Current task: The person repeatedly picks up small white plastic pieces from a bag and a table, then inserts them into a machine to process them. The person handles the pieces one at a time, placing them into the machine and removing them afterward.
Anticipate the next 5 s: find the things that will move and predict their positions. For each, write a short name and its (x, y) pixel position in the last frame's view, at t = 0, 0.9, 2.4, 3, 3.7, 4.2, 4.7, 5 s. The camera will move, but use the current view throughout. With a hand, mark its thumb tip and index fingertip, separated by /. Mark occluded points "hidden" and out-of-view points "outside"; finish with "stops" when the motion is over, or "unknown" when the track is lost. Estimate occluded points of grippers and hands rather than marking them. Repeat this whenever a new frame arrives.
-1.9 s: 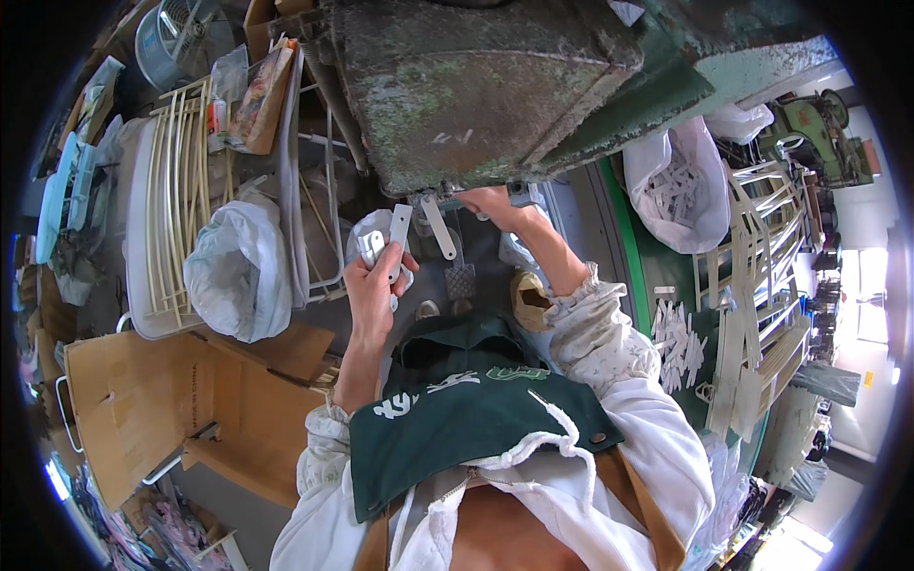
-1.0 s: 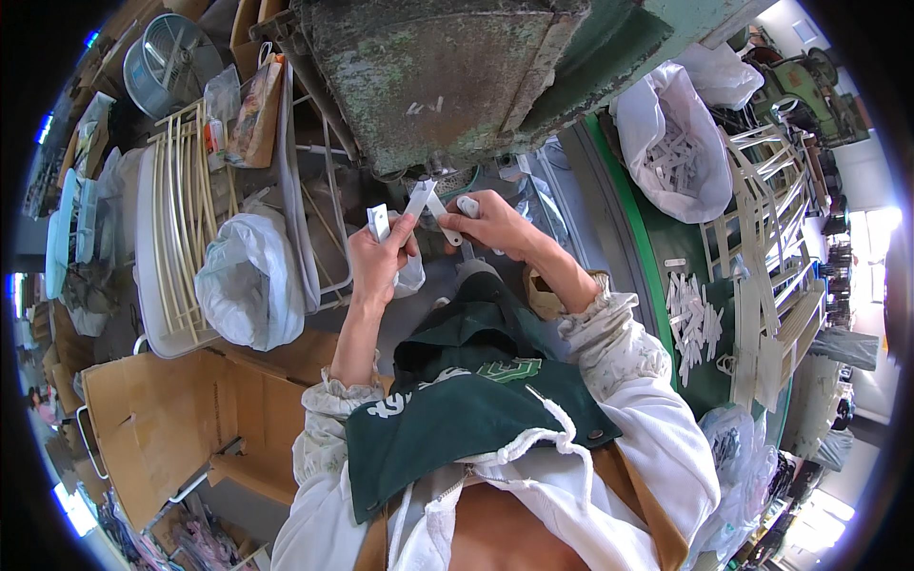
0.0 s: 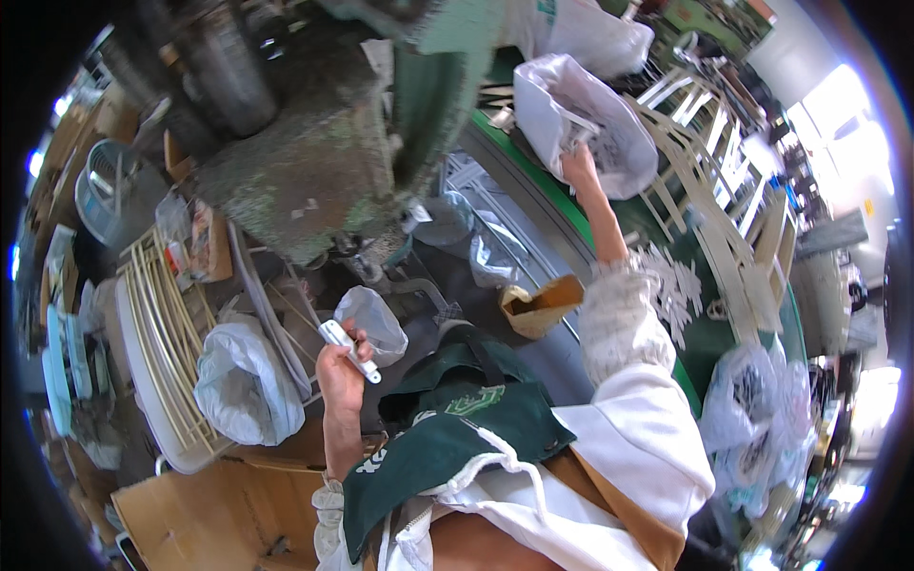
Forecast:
bunch of white plastic brackets: (350, 351) (360, 329) (366, 320) (334, 309) (331, 310) (316, 311) (350, 347) (352, 330)
bunch of white plastic strips: hidden hidden (400, 273) (402, 264) (408, 268) (414, 257) (551, 161) (383, 259)
white plastic bracket: hidden hidden (384, 332) (353, 290) (355, 285) (348, 288) hidden hidden
left hand: (344, 348)/(352, 323) (354, 318)/(363, 302) (373, 314)/(386, 306) (352, 291)/(361, 296) (353, 298)/(360, 303) (345, 294)/(348, 298) (342, 337)/(349, 319) (337, 313)/(353, 300)
right hand: (562, 148)/(567, 139) (391, 244)/(387, 237) (385, 301)/(383, 287) (378, 277)/(387, 273) (384, 285)/(393, 295) (388, 278)/(394, 289) (537, 164)/(544, 148) (369, 268)/(369, 271)

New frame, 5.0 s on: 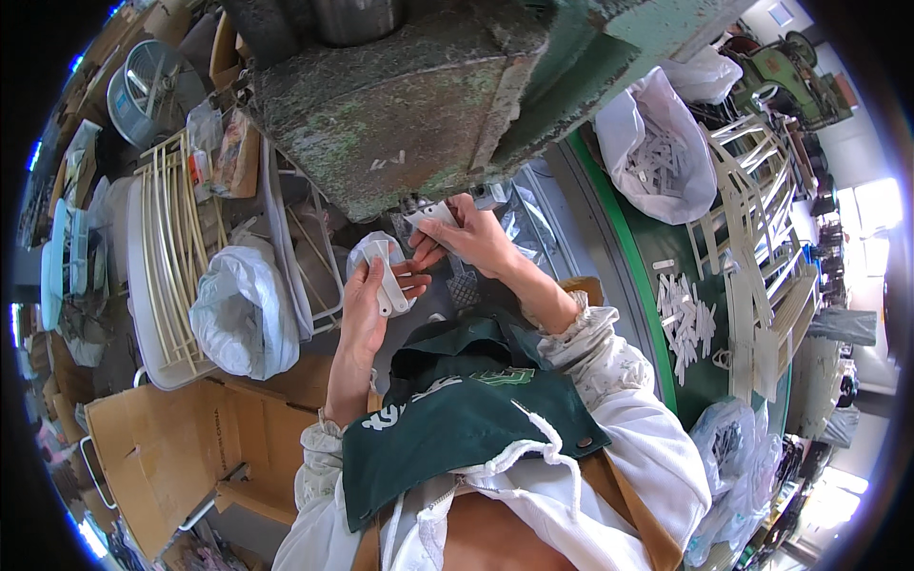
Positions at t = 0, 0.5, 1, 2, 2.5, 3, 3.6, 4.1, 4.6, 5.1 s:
bunch of white plastic brackets: (386, 278) (394, 269) (390, 279) (383, 257) hidden hidden (428, 350) (418, 322) (396, 309) (397, 272)
bunch of white plastic strips: (443, 216) hidden hidden hidden (460, 223) (467, 223) (602, 187) (438, 229) hidden hidden
flat white plastic strip: hidden hidden hidden hidden hidden hidden hidden (421, 233) (427, 205) (427, 205)
left hand: (376, 258)/(394, 247) (391, 268)/(408, 269) (381, 262)/(395, 261) (382, 254)/(397, 252) (393, 246)/(406, 257) (391, 245)/(401, 257) (427, 347)/(443, 328) (417, 319)/(429, 303) (393, 305)/(404, 287) (396, 269)/(408, 256)
right hand: (426, 221)/(424, 223) (439, 192)/(437, 181) (425, 196)/(421, 180) (409, 214)/(406, 197) (437, 240)/(449, 252) (438, 237)/(443, 252) (594, 181)/(593, 166) (431, 229)/(424, 237) (430, 183)/(427, 179) (444, 177)/(440, 163)

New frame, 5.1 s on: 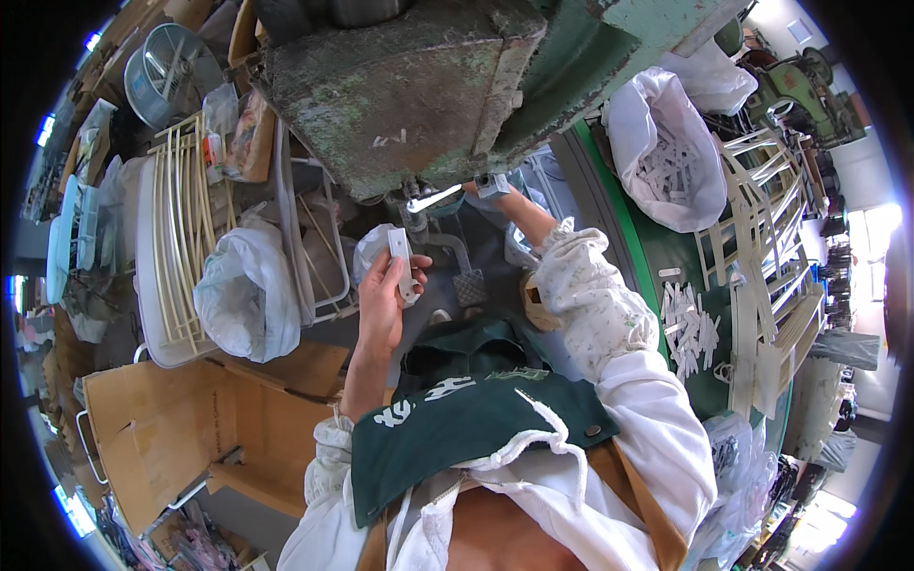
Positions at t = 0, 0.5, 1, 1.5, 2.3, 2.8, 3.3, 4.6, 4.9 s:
bunch of white plastic brackets: (400, 263) (398, 250) (402, 222) (401, 225) hidden hidden hidden hidden hidden
bunch of white plastic strips: hidden hidden (460, 194) (468, 225) hidden hidden hidden hidden hidden
flat white plastic strip: (436, 197) (425, 206) (443, 218) (434, 227) hidden hidden hidden hidden hidden
flat white plastic strip: hidden hidden hidden hidden (575, 191) (433, 223) stops
left hand: (399, 260)/(412, 247) (393, 248)/(410, 247) (398, 223)/(412, 224) (392, 238)/(403, 248) (352, 248)/(381, 246) (404, 248)/(421, 249) (324, 267)/(322, 260) (231, 308)/(229, 308) (241, 297)/(255, 305)
right hand: (453, 172)/(450, 158) (420, 204)/(420, 186) (441, 217)/(441, 204) (443, 238)/(449, 248) (557, 182)/(543, 192) (429, 207)/(420, 221) (471, 190)/(471, 179) (458, 179)/(457, 174) (436, 192)/(432, 192)

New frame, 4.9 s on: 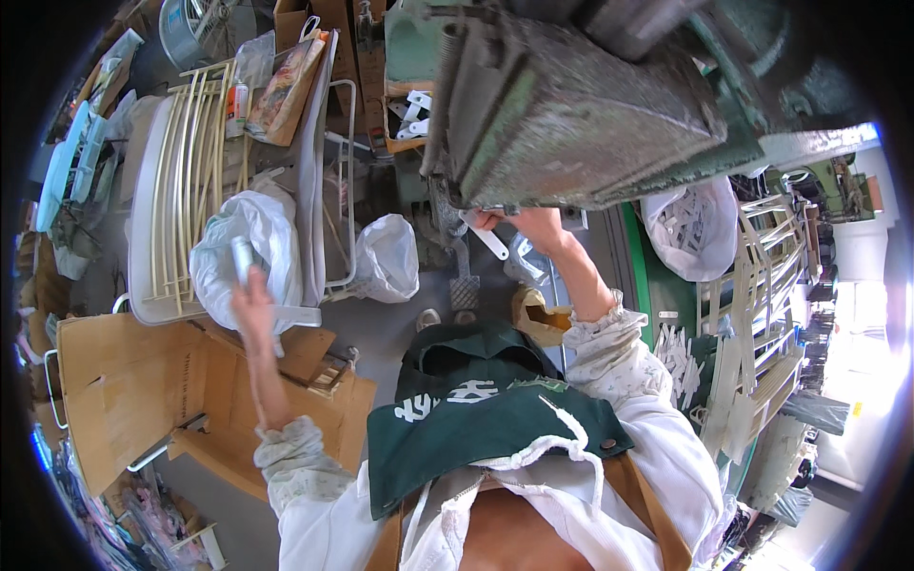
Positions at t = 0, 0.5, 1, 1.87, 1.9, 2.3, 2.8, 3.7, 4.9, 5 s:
bunch of white plastic brackets: (260, 291) (413, 285) (466, 338) (407, 373) (403, 371) (342, 326) (360, 324) (410, 318) (425, 244) (423, 249)
white plastic bracket: (296, 315) (451, 319) (480, 279) (454, 348) (455, 337) (365, 323) (386, 322) (426, 333) hidden hidden
white plastic bracket: hidden hidden hidden hidden hidden hidden hidden (461, 270) (451, 229) (452, 228)
left hand: (250, 266)/(262, 277) (414, 259)/(425, 274) (468, 317)/(468, 342) (386, 346)/(410, 350) (384, 345)/(410, 348) (336, 304)/(348, 313) (354, 302)/(366, 314) (422, 295)/(429, 289) (452, 231)/(452, 239) (451, 239)/(450, 243)
right hand: (488, 200)/(482, 198) (473, 310)/(469, 285) (497, 287)/(484, 281) (460, 350)/(452, 352) (463, 344)/(454, 346) (467, 393)/(459, 391) (446, 379)/(442, 375) (495, 271)/(486, 269) (482, 239)/(480, 258) (484, 241)/(479, 258)

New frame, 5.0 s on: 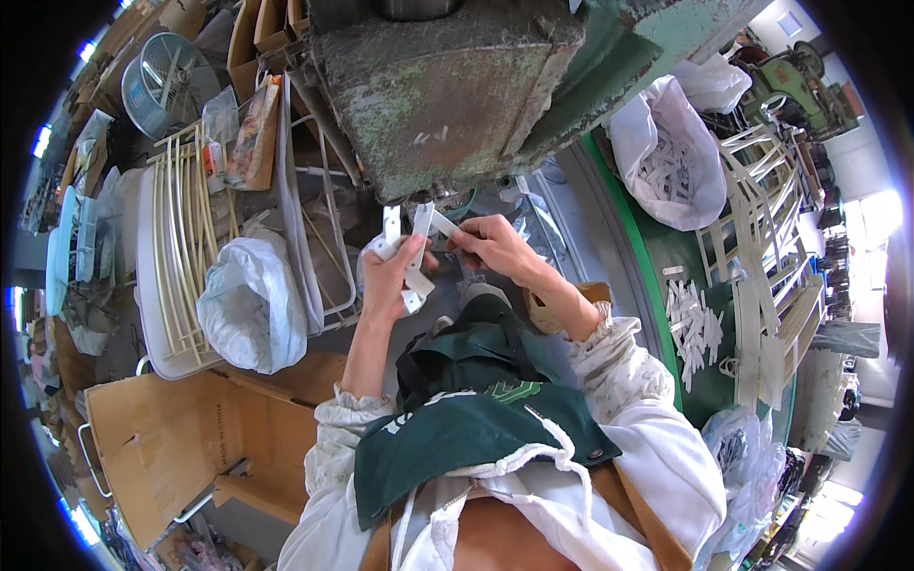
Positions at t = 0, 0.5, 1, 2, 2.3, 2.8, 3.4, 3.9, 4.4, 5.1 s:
flat white plastic strip: (447, 227) (447, 223) (444, 200) hidden hidden hidden hidden hidden hidden hidden
bunch of white plastic brackets: (397, 254) (389, 258) (380, 281) (520, 329) (517, 324) (515, 324) (494, 337) (490, 322) (450, 282) (400, 231)
bunch of white plastic strips: hidden hidden hidden (690, 297) (679, 291) (693, 285) (684, 260) (682, 250) (507, 251) hidden
flat white plastic strip: hidden hidden hidden hidden hidden hidden hidden hidden (489, 272) (443, 232)
left hand: (421, 238)/(422, 243) (410, 235)/(408, 239) (389, 258)/(397, 268) (531, 338)/(531, 350) (527, 332)/(528, 343) (525, 329)/(526, 340) (502, 333)/(510, 339) (499, 323)/(507, 333) (481, 276)/(483, 274) (433, 214)/(428, 230)
right hand: (453, 233)/(453, 251) (458, 228)/(460, 247) (505, 203)/(498, 220) (653, 295)/(679, 275) (664, 295)/(679, 281) (696, 281)/(694, 282) (680, 249)/(688, 250) (678, 238)/(672, 237) (497, 257)/(495, 259) (445, 196)/(443, 188)

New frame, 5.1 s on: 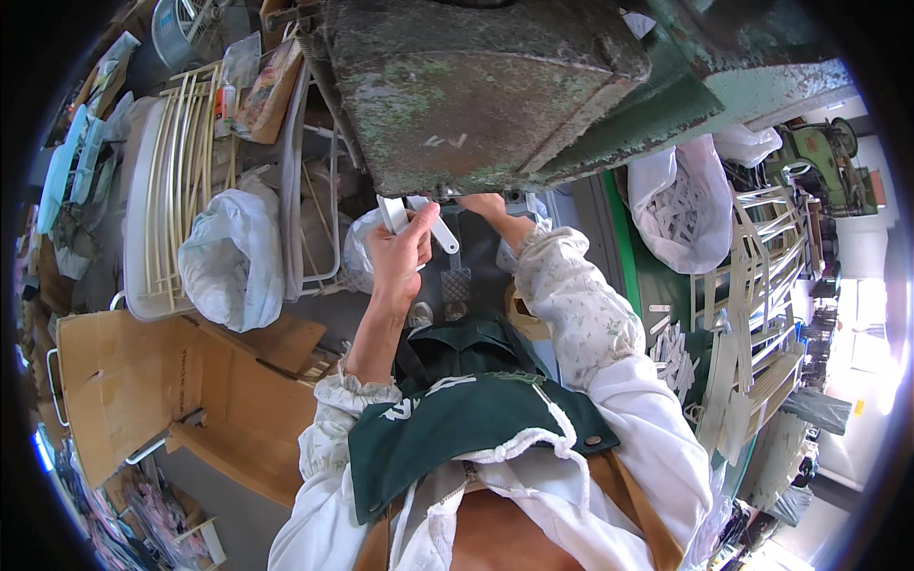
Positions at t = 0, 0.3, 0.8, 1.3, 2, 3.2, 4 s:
bunch of white plastic brackets: (396, 218) (394, 221) (396, 248) (396, 259) (406, 264) (389, 206) (364, 219)
white plastic bracket: hidden hidden hidden (406, 256) (418, 265) (416, 209) (404, 220)
left hand: (433, 208)/(424, 224) (436, 215)/(429, 231) (391, 230)/(416, 229) (402, 248)/(421, 243) (417, 257)/(432, 254) (418, 218)/(423, 225) (398, 225)/(400, 231)
right hand: (448, 187)/(448, 178) (445, 190)/(447, 186) (462, 183)/(462, 192) (429, 196)/(431, 188) (442, 200)/(450, 183) (442, 225)/(439, 235) (447, 232)/(451, 246)

